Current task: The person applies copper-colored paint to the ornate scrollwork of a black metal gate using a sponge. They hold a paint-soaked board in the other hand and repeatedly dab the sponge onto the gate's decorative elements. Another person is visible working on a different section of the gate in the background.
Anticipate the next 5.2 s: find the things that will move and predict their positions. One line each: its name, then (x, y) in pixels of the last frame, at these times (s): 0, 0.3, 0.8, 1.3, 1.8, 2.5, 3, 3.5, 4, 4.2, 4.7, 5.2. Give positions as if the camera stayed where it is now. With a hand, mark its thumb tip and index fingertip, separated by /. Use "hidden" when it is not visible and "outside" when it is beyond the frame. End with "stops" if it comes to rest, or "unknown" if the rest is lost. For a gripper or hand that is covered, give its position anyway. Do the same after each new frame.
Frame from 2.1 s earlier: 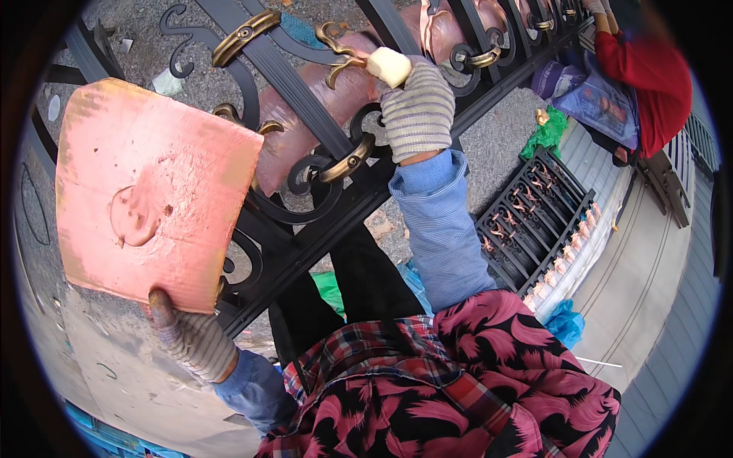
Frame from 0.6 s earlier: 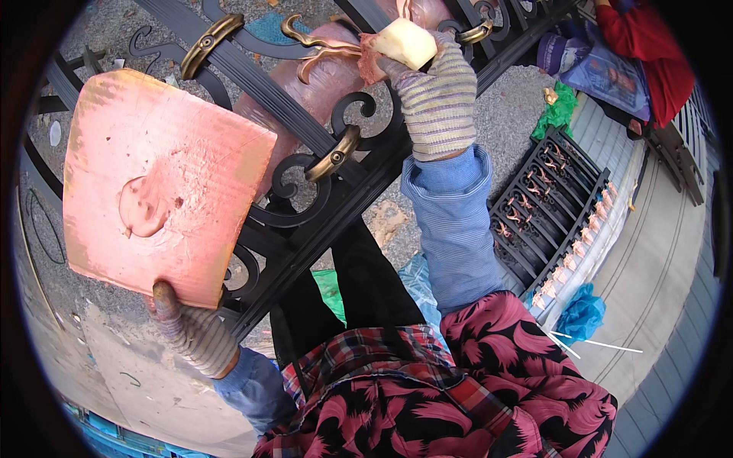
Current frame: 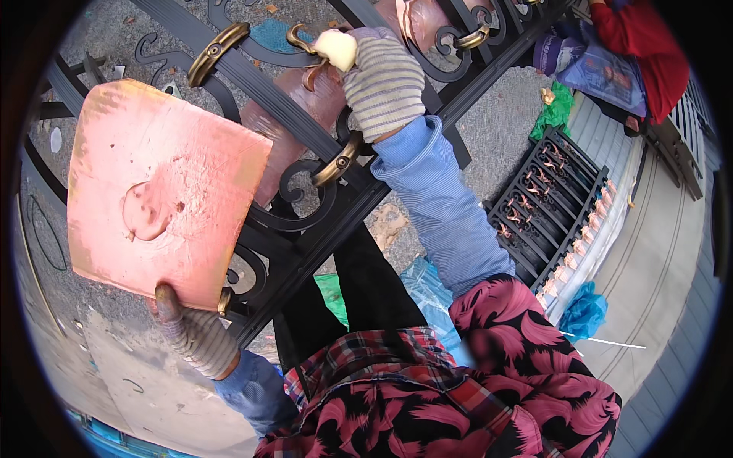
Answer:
paint-covered cardboard palette: (163, 195) (164, 196) (169, 191) (220, 182) (219, 178) (127, 158) (119, 102) (122, 109) (126, 114) (125, 114) (122, 120) (119, 116)
paint-stained yellow sponge: (336, 49) (348, 65) (419, 93) (383, 157) (296, 206) outside outside outside outside outside outside outside
left hand: (160, 296)/(158, 268) (160, 297)/(154, 267) (163, 288)/(160, 259) (216, 278)/(198, 252) (228, 278)/(212, 254) (128, 270)/(123, 246) (93, 205)/(101, 191) (100, 212)/(106, 198) (105, 229)/(109, 216) (105, 234)/(110, 213) (108, 245)/(109, 218) (102, 239)/(105, 215)
right hand: (346, 63)/(355, 44) (351, 80)/(360, 54) (395, 105)/(419, 76) (361, 189)/(376, 124) (312, 204)/(295, 166) outside outside outside outside outside outside outside

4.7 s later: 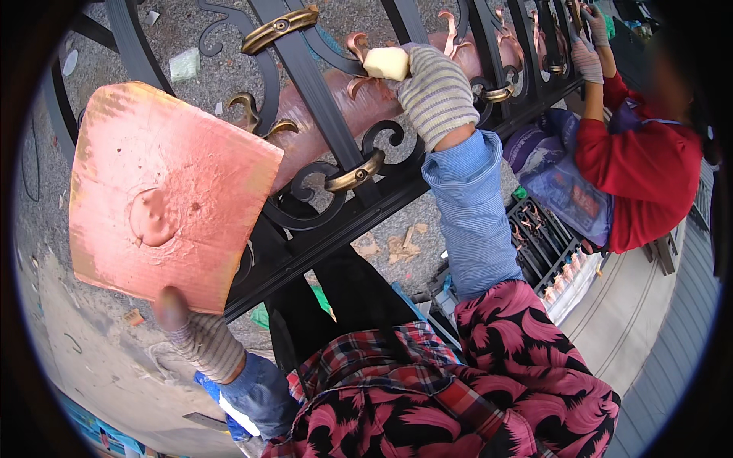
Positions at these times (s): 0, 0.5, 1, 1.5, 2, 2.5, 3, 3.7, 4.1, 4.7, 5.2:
paint-covered cardboard palette: (167, 197) (166, 197) (167, 196) (165, 209) (164, 213) (165, 218) (161, 236) (152, 239) (151, 227) (167, 211) (170, 206)
paint-stained yellow sponge: (386, 63) (397, 47) (382, 80) (400, 78) (439, 93) (399, 94) (412, 101) (331, 137) (381, 130) (385, 153) (358, 136)
left hand: (166, 301)/(161, 276) (164, 300)/(158, 274) (166, 302)/(155, 278) (166, 304)/(158, 278) (167, 309)/(160, 286) (168, 308)/(160, 280) (172, 325)/(159, 296) (157, 325)/(150, 296) (154, 315)/(145, 289) (156, 299)/(149, 274) unknown
right hand: (387, 73)/(398, 48) (388, 66)/(405, 42) (377, 91)/(401, 65) (389, 89)/(415, 71) (417, 97)/(448, 83) (392, 104)/(412, 85) (391, 113)/(418, 91) (326, 153)/(344, 132) (362, 138)/(387, 128) (371, 163)/(397, 143) (357, 144)/(371, 129)

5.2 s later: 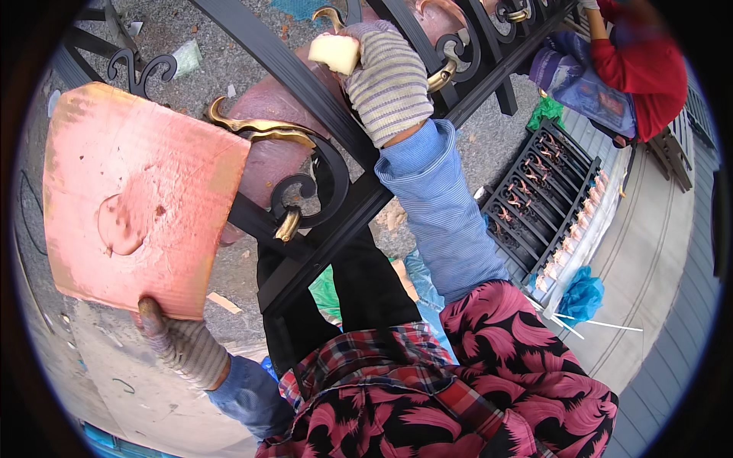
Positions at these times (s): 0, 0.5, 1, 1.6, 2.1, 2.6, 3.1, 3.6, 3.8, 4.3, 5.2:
paint-covered cardboard palette: (136, 208) (137, 199) (141, 193) (151, 185) (153, 190) (148, 189) (152, 187) (134, 185) (65, 179) hidden (78, 89)
paint-stained yellow sponge: (333, 53) (343, 75) (417, 56) (352, 42) (458, 69) (402, 66) (447, 56) (485, 81) (478, 99) (493, 116) (427, 99)
right hand: (335, 63)/(347, 41) (344, 74)/(348, 57) (397, 66)/(415, 44) (357, 53)/(364, 30) (437, 76)/(456, 56) (406, 75)/(412, 49) (418, 64)/(436, 44) (459, 80)/(475, 63) (465, 98)/(456, 82) (493, 131)/(483, 94) (428, 114)/(445, 94)

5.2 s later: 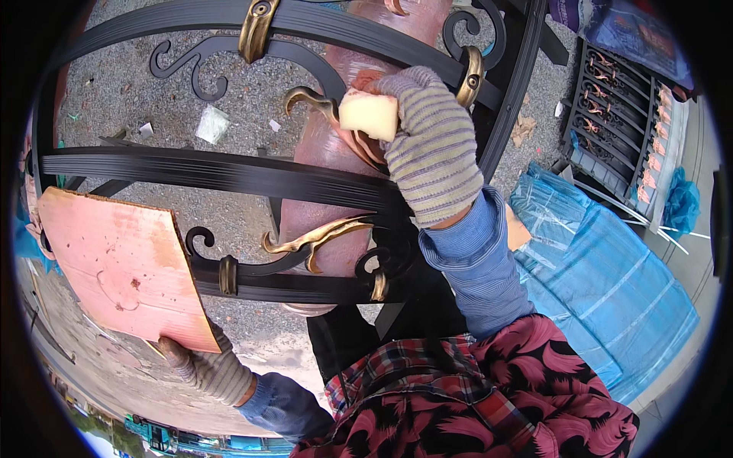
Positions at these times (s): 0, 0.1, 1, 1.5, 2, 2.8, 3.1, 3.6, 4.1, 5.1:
paint-covered cardboard palette: (124, 269) (124, 262) (162, 265) (176, 379) (258, 428) (414, 382) (447, 400) (445, 407) (420, 425) (444, 425)
paint-stained yellow sponge: (368, 113) (399, 123) (485, 168) (367, 347) (462, 380) (468, 387) (472, 394) (479, 394) (435, 422) (430, 423)
left hand: (163, 348)/(160, 319) (161, 339)/(158, 305) (175, 338)/(172, 304) (212, 405)/(193, 374) (250, 428)/(237, 415) (359, 403)/(360, 376) (407, 409)/(411, 390) (413, 404)/(415, 392) (397, 418)/(395, 406) (412, 418)/(414, 412)
right hand: (379, 127)/(384, 96) (407, 139)/(421, 109) (499, 194)/(491, 125) (389, 374)/(356, 309) (466, 388)/(462, 365) (464, 396)/(467, 379) (469, 401)/(473, 387) (476, 402)/(476, 387) (432, 430)/(428, 415) (428, 430)/(425, 416)

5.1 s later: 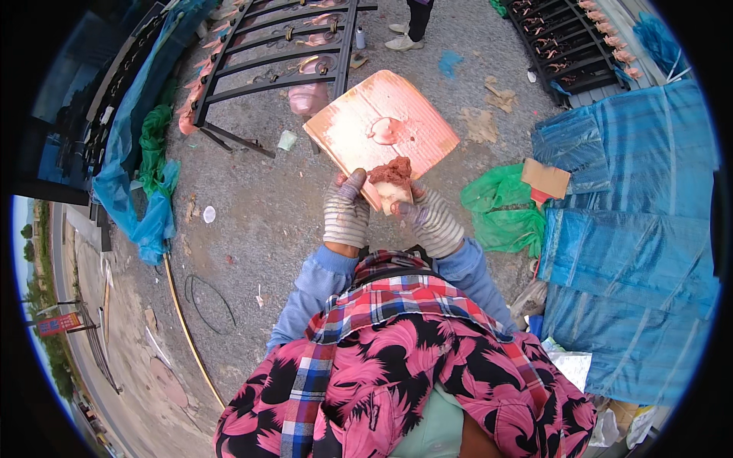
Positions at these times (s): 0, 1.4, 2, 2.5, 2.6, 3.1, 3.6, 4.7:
paint-covered cardboard palette: (383, 132) (478, 153) (469, 179) (496, 176) stops
paint-stained yellow sponge: (392, 184) (496, 195) (497, 205) (503, 196) (501, 192) (502, 185) (499, 190) (500, 194)
left hand: (359, 173)/(360, 162) (445, 169)/(443, 165) (449, 182)/(449, 179) (485, 183)/(488, 181) (493, 189)/(499, 187) (496, 180)/(500, 188) (494, 187)/(497, 193) (494, 195)/(502, 191)
right hand: (397, 209)/(387, 182) (491, 198)/(495, 195) (491, 204)/(497, 210) (498, 196)/(501, 199) (496, 192)/(500, 195) (498, 195)/(508, 195) (497, 196)/(505, 197) (516, 244)/(516, 241)

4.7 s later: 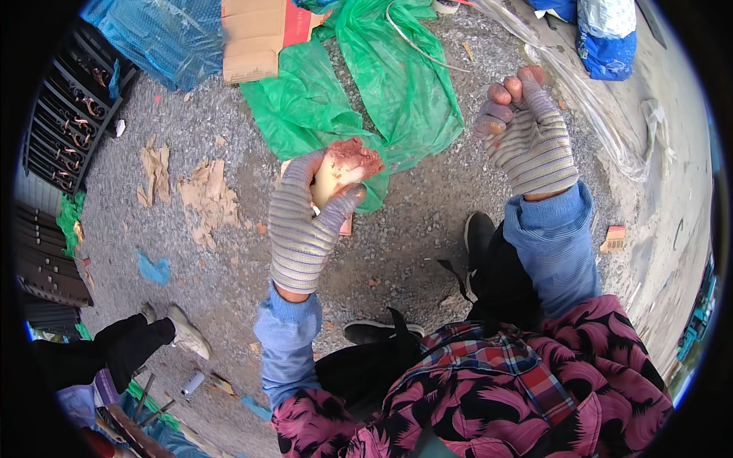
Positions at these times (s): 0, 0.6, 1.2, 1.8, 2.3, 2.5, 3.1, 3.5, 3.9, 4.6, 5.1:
paint-stained yellow sponge: (344, 171) (359, 169) (368, 185) (378, 186) (336, 173) (331, 171) (326, 170) (356, 174) (335, 161) (298, 155) (287, 159)
left hand: (357, 196)/(328, 161) (371, 190)/(343, 162) (382, 200)/(358, 169) (377, 204)/(353, 185) (353, 202)/(316, 158) (349, 200)/(309, 151) (353, 200)/(323, 153) (378, 206)/(342, 154) (360, 188)/(331, 150) (299, 180)/(281, 138) (282, 186)/(275, 141)
right hand: (530, 80)/(522, 83) (531, 78)/(515, 68) (409, 187)/(404, 159) (422, 166)/(423, 147) (480, 103)/(480, 93) (477, 104)/(471, 95) (445, 131)/(444, 97) (399, 197)/(404, 154) (432, 159)/(425, 141) (459, 126)/(466, 119) (440, 110)/(441, 88)

